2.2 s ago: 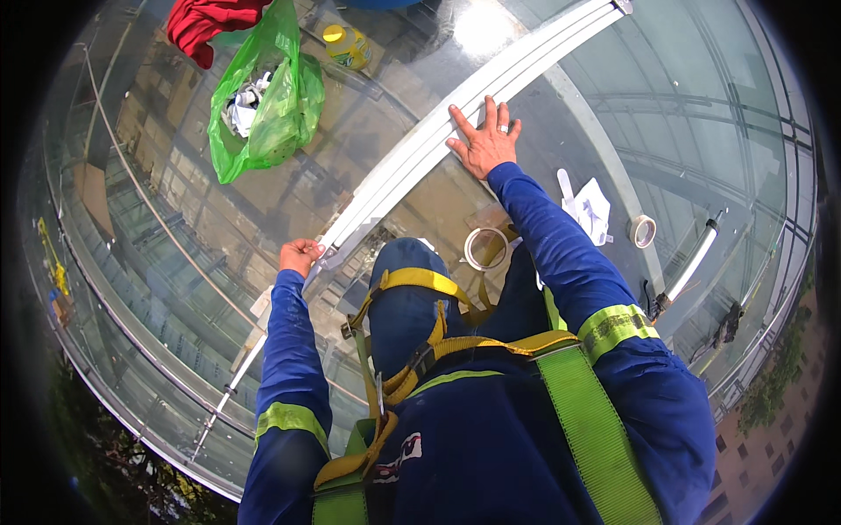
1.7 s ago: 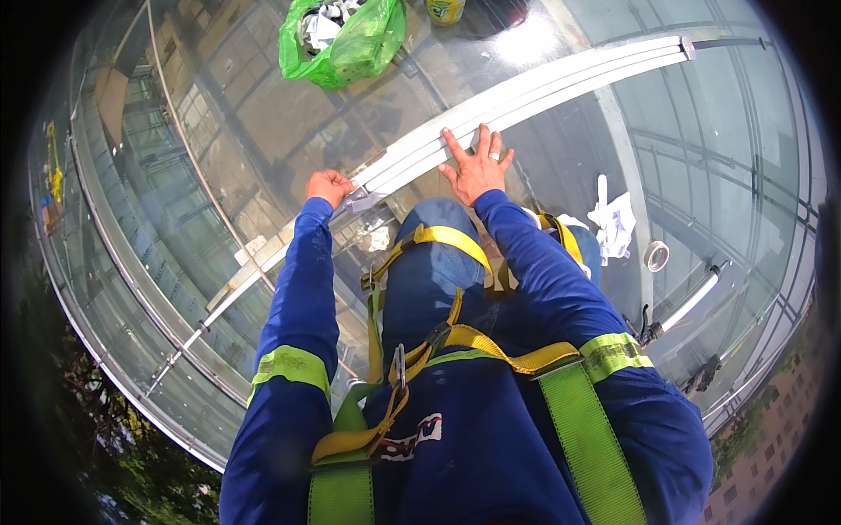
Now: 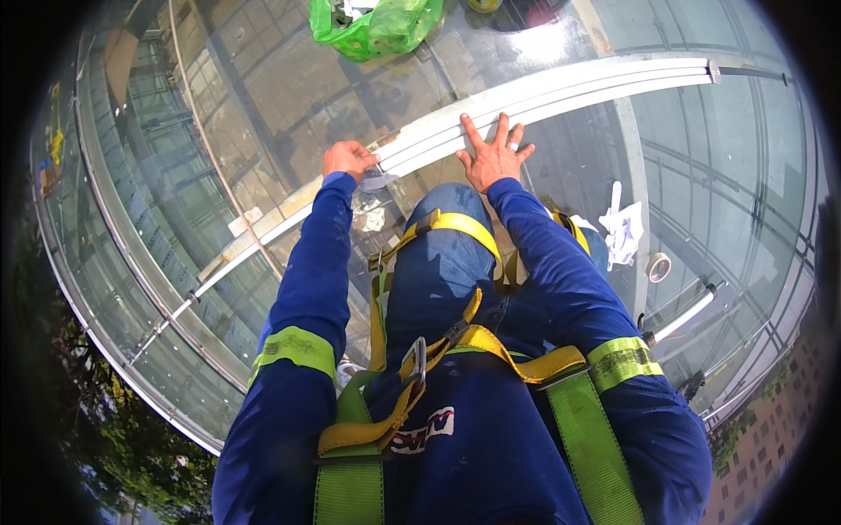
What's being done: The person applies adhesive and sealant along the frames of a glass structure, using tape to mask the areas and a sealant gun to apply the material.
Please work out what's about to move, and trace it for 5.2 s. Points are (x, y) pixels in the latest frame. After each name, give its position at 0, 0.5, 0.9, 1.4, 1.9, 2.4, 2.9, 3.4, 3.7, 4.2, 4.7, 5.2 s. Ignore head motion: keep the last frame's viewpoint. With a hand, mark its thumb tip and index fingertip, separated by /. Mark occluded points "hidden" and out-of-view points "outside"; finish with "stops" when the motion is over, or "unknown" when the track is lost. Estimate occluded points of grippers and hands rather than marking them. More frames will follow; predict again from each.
white masking tape roll: (530, 216) (530, 216) (530, 216) (530, 216) (530, 216) (530, 216) (530, 216) (530, 216) (530, 216) (522, 224) (570, 234) (599, 433)
left hand: (377, 158)/(365, 159) (378, 159)/(365, 159) (356, 161)/(330, 154) (372, 193)/(302, 180) unknown

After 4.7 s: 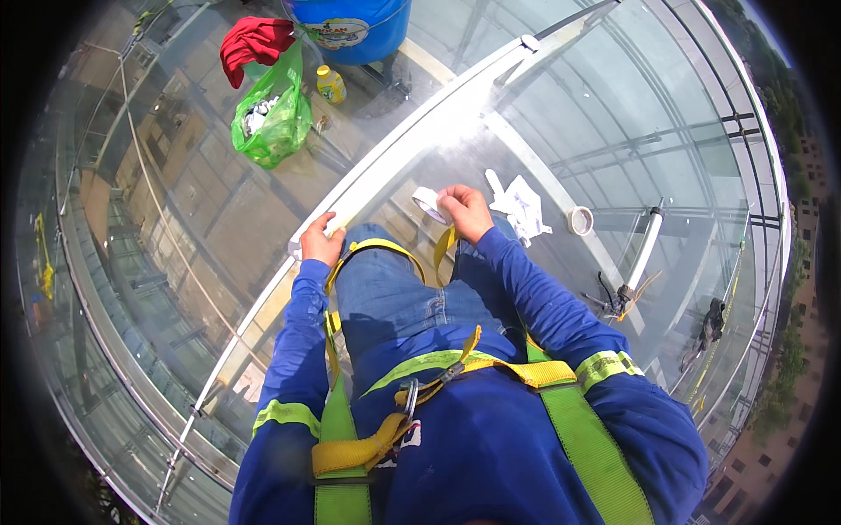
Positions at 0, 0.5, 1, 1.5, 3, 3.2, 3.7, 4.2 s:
white masking tape roll: (431, 203) (492, 294) (504, 307) hidden hidden hidden hidden hidden
short strip of masking tape: hidden hidden hidden (493, 209) (537, 53) (530, 51) stops
left hand: (346, 232)/(336, 214) (476, 270)/(472, 249) (492, 277)/(490, 271) (510, 220)/(488, 191) (531, 50)/(528, 48) (526, 47)/(524, 45) stops
right hand: (442, 204)/(439, 203) (490, 291)/(493, 246) (490, 274)/(489, 260) (509, 238)/(510, 241) (538, 56)/(539, 56) (534, 56)/(535, 57) stops

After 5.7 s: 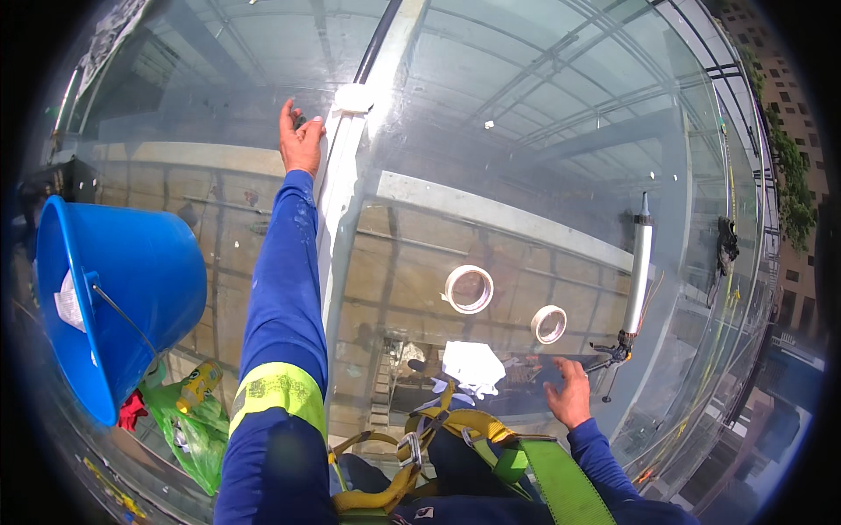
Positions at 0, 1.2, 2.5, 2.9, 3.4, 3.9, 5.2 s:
white masking tape roll: (469, 289) outside hidden (371, 436) (353, 447) stops
short strip of masking tape: hidden hidden outside (314, 483) (314, 473) stops
left hand: (315, 126)/(293, 109) outside outside (308, 489)/(308, 481) (309, 473)/(312, 472) (302, 464)/(300, 461) (302, 467)/(302, 466)
right hand: (546, 383)/(551, 358) outside outside (368, 448)/(347, 439) (325, 478)/(311, 478) (317, 472)/(314, 471) (321, 473)/(319, 472)

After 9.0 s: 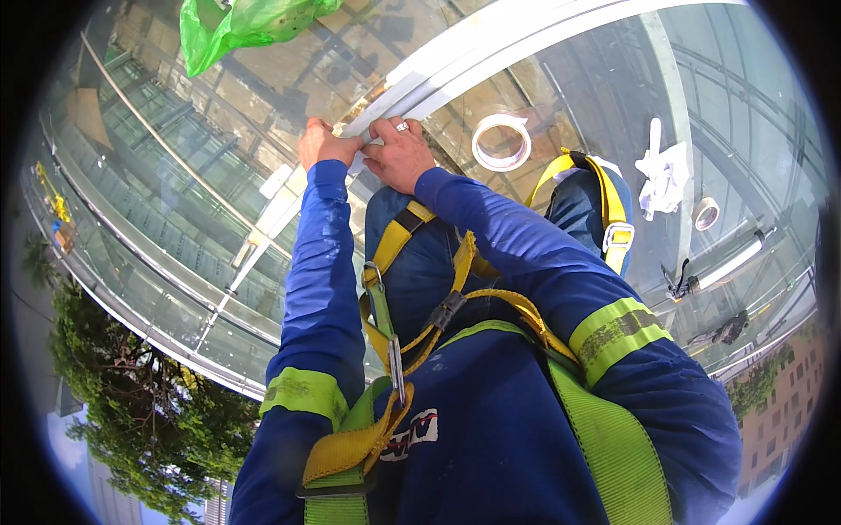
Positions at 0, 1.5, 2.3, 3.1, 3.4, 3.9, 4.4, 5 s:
silver sealant gun with black handle: (721, 272) (721, 272) (721, 272) (721, 272) (721, 272) (721, 272) (721, 272) (708, 251)
left hand: (353, 140)/(331, 134) (419, 170)/(392, 146) (559, 161)/(539, 108) (629, 98)/(548, 48) (630, 101)/(545, 53) (634, 101)/(549, 50) (627, 103)/(548, 50) (611, 68)/(526, 30)
right hand: (370, 163)/(365, 151) (637, 120)/(659, 98) (719, 164)/(745, 160) (692, 6)/outside stops

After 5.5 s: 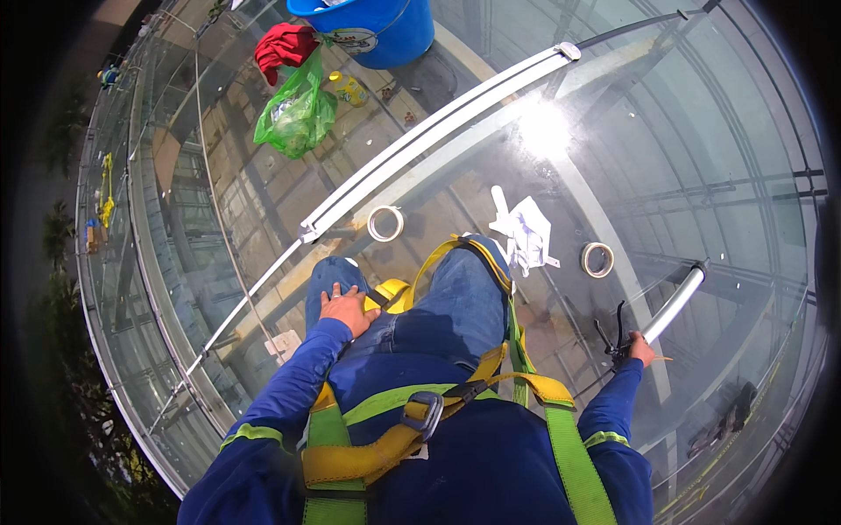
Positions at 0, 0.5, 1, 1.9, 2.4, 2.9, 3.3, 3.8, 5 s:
silver sealant gun with black handle: (668, 312) (541, 229) (450, 206) (478, 158) (457, 189) (414, 211) (409, 212) (410, 212) (425, 207)
left hand: (381, 310)/(367, 291) (429, 227)/(456, 229) (351, 195)/(376, 192) (354, 223)/(325, 228) (330, 211)/(342, 207) (324, 206)/(337, 203) (330, 210)/(341, 209) (333, 211)/(343, 209) (346, 198)/(357, 197)
right hand: (633, 338)/(640, 346) (564, 330)/(571, 291) (510, 312)/(548, 299) (487, 295)/(514, 228) (467, 298)/(482, 233) (422, 304)/(425, 262) (419, 250)/(421, 258) (423, 232)/(422, 255) (449, 241)/(445, 252)

